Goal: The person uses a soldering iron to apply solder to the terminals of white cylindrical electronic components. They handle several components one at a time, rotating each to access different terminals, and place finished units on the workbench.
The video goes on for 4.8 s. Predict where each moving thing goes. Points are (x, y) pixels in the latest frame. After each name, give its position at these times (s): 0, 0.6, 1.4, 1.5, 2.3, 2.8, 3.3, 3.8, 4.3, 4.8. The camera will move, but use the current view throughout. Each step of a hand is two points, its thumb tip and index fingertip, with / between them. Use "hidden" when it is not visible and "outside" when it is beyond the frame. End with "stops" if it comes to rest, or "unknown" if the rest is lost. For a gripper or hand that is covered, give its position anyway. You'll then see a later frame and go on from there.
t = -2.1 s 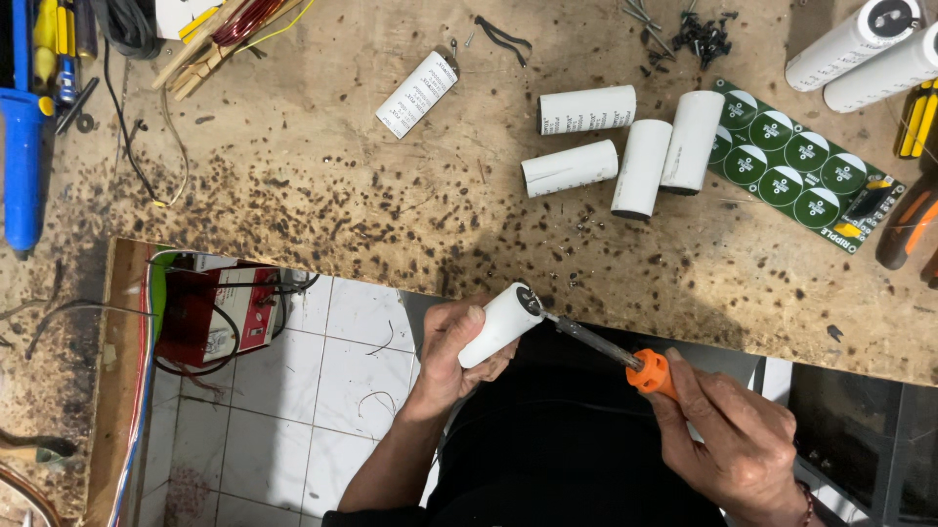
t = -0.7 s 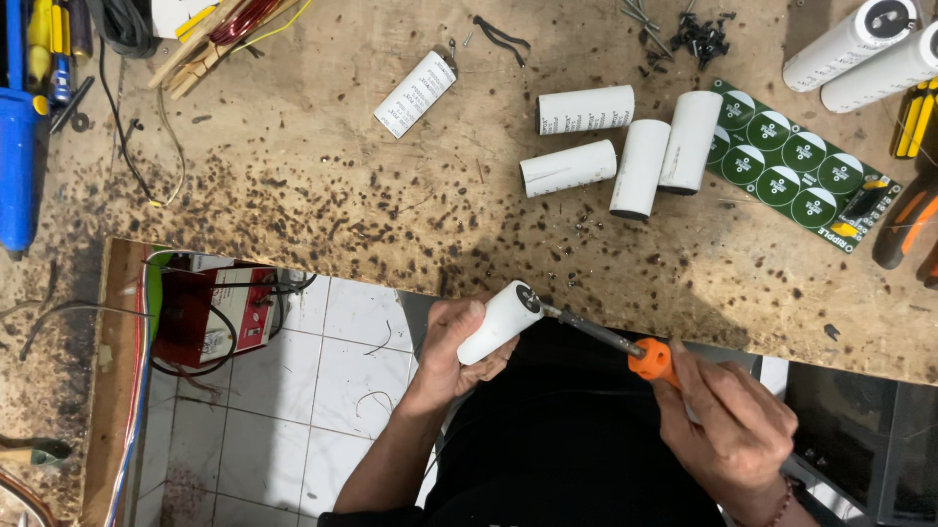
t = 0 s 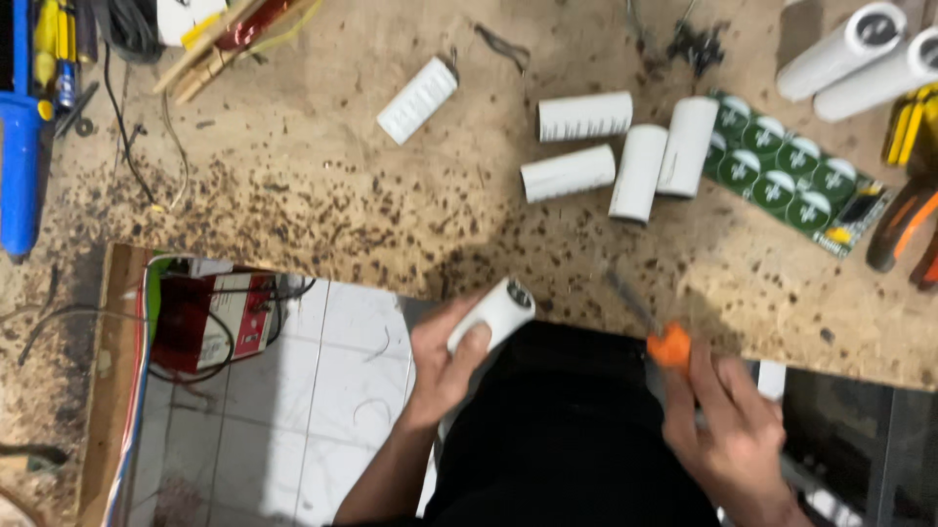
white cylindrical capacitor: (494, 316) (506, 318) (504, 321) (507, 333) (491, 332) (495, 324) (495, 332) stops
orange-handled soldering iron: (667, 341) (649, 374) (646, 371) (685, 339) (643, 384) (685, 358) (650, 377) (645, 378) (642, 381) (632, 383)
left hand: (482, 325)/(497, 284) (521, 332)/(492, 292) (500, 325)/(502, 320) (511, 336)/(506, 337) (485, 329)/(492, 339) (490, 320)/(484, 318) (492, 339)/(500, 320) (486, 334)/(501, 321) (498, 351)/(495, 316) (498, 354)/(489, 312)
right hand: (673, 362)/(681, 373) (658, 394)/(676, 363) (654, 394)/(671, 365) (689, 369)/(706, 334) (657, 403)/(671, 369) (688, 375)/(704, 365) (661, 397)/(679, 365) (654, 393)/(670, 362) (650, 394)/(671, 367) (636, 403)/(654, 372)

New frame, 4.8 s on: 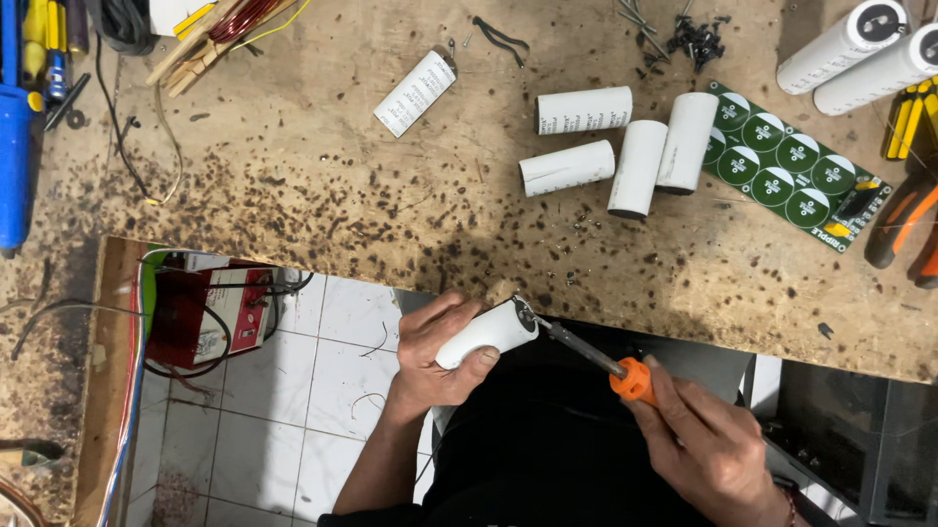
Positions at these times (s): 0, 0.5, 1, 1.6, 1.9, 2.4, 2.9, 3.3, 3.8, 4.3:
white cylindrical capacitor: (488, 332) (487, 323) (497, 327) (501, 331) (501, 333) (501, 331) (502, 322) (511, 321) (511, 325) (498, 315)
orange-handled soldering iron: (629, 378) (647, 366) (640, 378) (634, 379) (631, 381) (625, 372) (630, 367) (686, 341) (653, 375) (648, 377)
left hand: (494, 352)/(485, 309) (496, 337)/(481, 297) (507, 344)/(483, 306) (515, 354)/(479, 307) (510, 353)/(479, 315) (514, 348)/(480, 313) (518, 337)/(485, 310) (525, 338)/(520, 336) (525, 341)/(495, 306) (509, 317)/(479, 300)
right hand: (632, 397)/(650, 366) (651, 386)/(666, 360) (648, 391)/(664, 367) (643, 391)/(659, 372) (642, 409)/(650, 365) (634, 398)/(646, 364) (635, 392)/(650, 357) (690, 365)/(703, 357) (663, 396)/(680, 354) (656, 401)/(674, 357)

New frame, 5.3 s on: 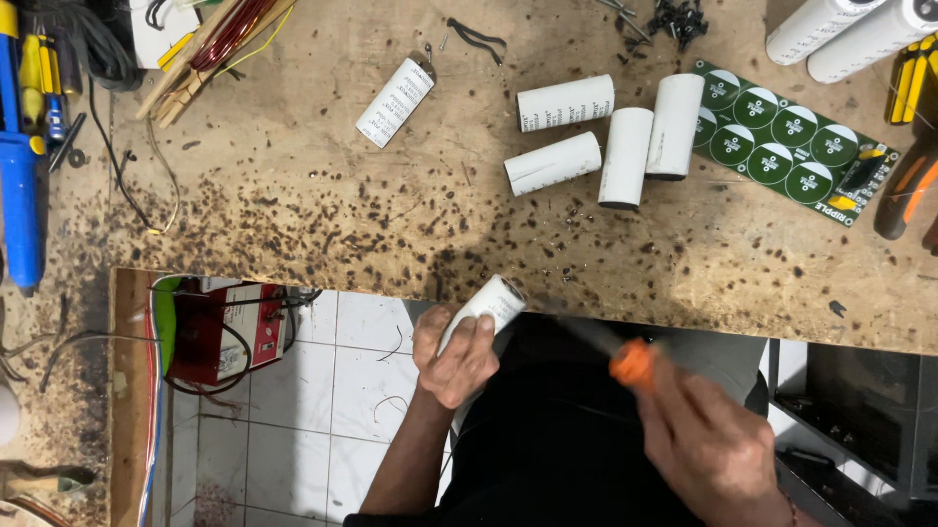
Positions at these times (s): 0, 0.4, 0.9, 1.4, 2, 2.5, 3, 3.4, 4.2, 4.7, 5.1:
white cylindrical capacitor: (482, 316) (473, 325) (473, 319) (476, 329) (470, 333) (472, 335) (468, 339) (472, 347) (471, 324) (477, 323) (482, 310)
orange-handled soldering iron: (632, 362) (703, 340) (634, 364) (628, 373) (630, 376) (625, 375) (616, 374) (659, 332) (619, 367) (629, 348) (706, 335)
left hand: (478, 316)/(486, 320) (456, 324)/(460, 325) (486, 321)/(460, 316) (466, 328)/(479, 340) (457, 327)/(465, 341) (455, 335)/(472, 345) (471, 351)/(481, 358) (474, 356)/(483, 371) (488, 336)/(448, 310) (478, 326)/(457, 322) (477, 333)/(472, 288)
right hand: (643, 387)/(654, 349) (708, 359)/(691, 338) (645, 384)/(660, 353) (635, 390)/(652, 358) (643, 394)/(654, 359) (634, 391)/(650, 357) (626, 394)/(637, 366) (657, 359)/(676, 336) (628, 388)/(638, 355) (628, 368)/(651, 343) (714, 347)/(700, 329)

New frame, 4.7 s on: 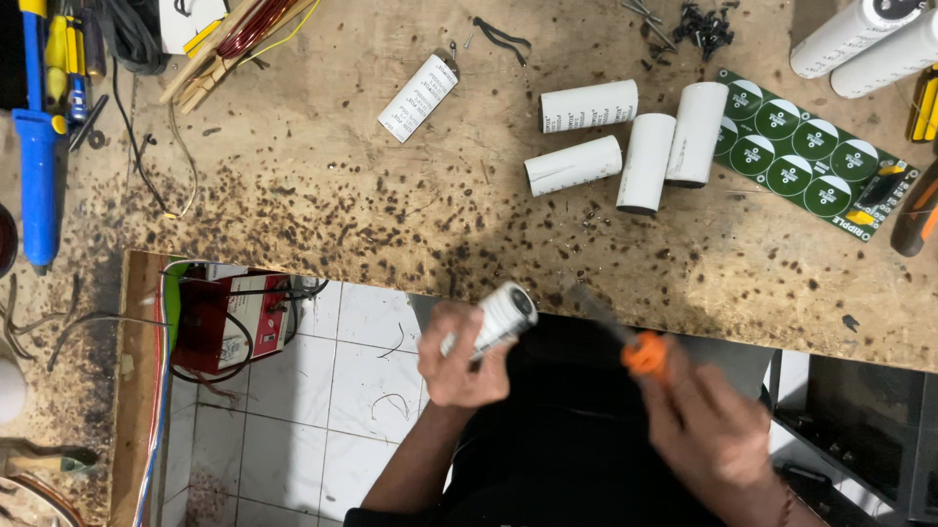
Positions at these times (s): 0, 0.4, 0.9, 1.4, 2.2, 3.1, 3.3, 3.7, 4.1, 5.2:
orange-handled soldering iron: (643, 353) (723, 342) (695, 346) (643, 371) (634, 366) (649, 357) (648, 365) (636, 368) (654, 359) (662, 359)
left hand: (493, 325)/(474, 319) (496, 330)/(490, 285) (466, 319)/(500, 298) (496, 345)/(475, 295) (502, 339)/(469, 296) (508, 337)/(476, 301) (503, 337)/(471, 299) (504, 332)/(471, 300) (509, 326)/(480, 309) (489, 335)/(483, 314)
right hand: (641, 373)/(666, 349) (731, 354)/(717, 336) (709, 358)/(697, 343) (656, 387)/(664, 351) (644, 382)/(652, 346) (648, 373)/(669, 345) (651, 376)/(670, 350) (648, 382)/(658, 350) (653, 371)/(670, 350) (662, 372)/(682, 347)

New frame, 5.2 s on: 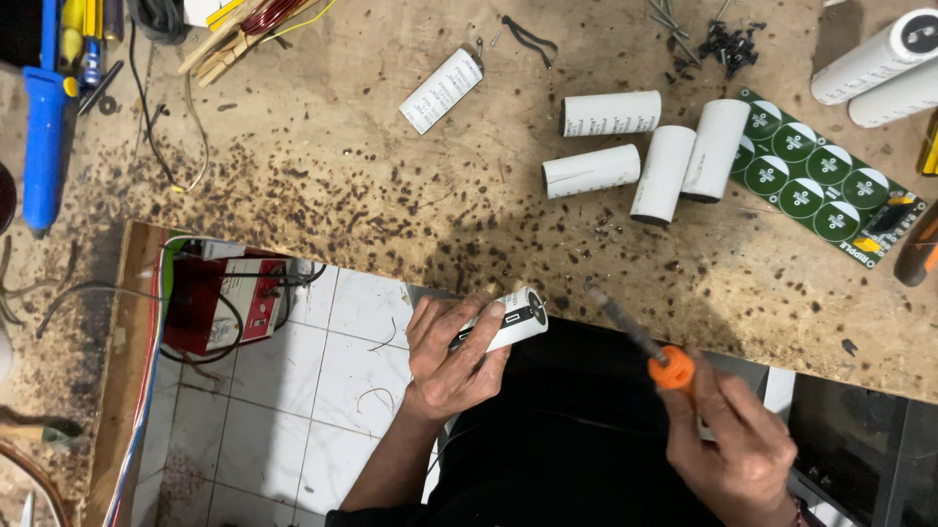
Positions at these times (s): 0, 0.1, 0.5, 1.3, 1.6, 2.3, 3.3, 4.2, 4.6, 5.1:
orange-handled soldering iron: (670, 367) (653, 375) (643, 377) (657, 370) (678, 350) (642, 374) (640, 376) (656, 363) (644, 375) (661, 370)
left hand: (501, 330)/(499, 309) (495, 322)/(497, 309) (513, 326)/(492, 304) (519, 340)/(485, 295) (507, 347)/(483, 292) (480, 318)/(524, 342) (487, 326)/(521, 341) (471, 303)/(516, 326) (484, 326)/(518, 342) (507, 346)/(504, 300)
right hand: (668, 380)/(691, 357) (652, 386)/(672, 364) (650, 393)/(665, 361) (658, 391)/(680, 364) (683, 364)/(671, 340) (655, 390)/(664, 358) (648, 387)/(662, 360) (659, 378)/(678, 359) (656, 389)/(666, 357) (663, 380)/(680, 365)

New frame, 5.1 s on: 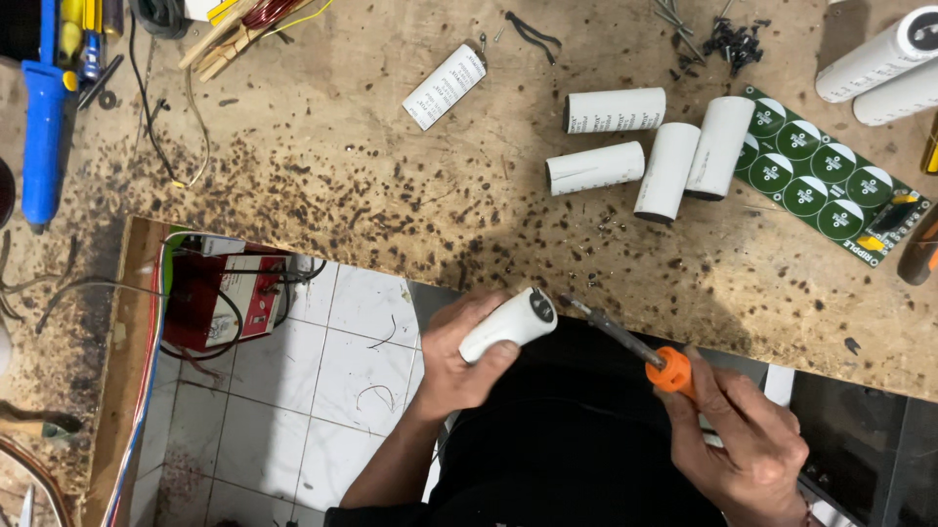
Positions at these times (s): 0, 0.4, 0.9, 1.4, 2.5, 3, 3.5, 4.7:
white cylindrical capacitor: (509, 325) (507, 319) (505, 326) (506, 324) (495, 329) (494, 338) (490, 343) (485, 319)
orange-handled soldering iron: (667, 369) (662, 380) (655, 376) (653, 374) (657, 377) (646, 386) (634, 389) (645, 370)
left hand: (513, 344)/(510, 298) (510, 323)/(502, 311) (510, 316)/(499, 321) (510, 317)/(503, 322) (483, 328)/(505, 344) (493, 344)/(505, 354) (504, 353)/(506, 367) (506, 321)/(469, 318)
right hand: (668, 379)/(686, 364) (664, 391)/(688, 367) (664, 389)/(680, 365) (664, 387)/(678, 362) (667, 393)/(682, 364) (657, 407)/(672, 370) (638, 405)/(658, 379) (652, 391)/(665, 351)

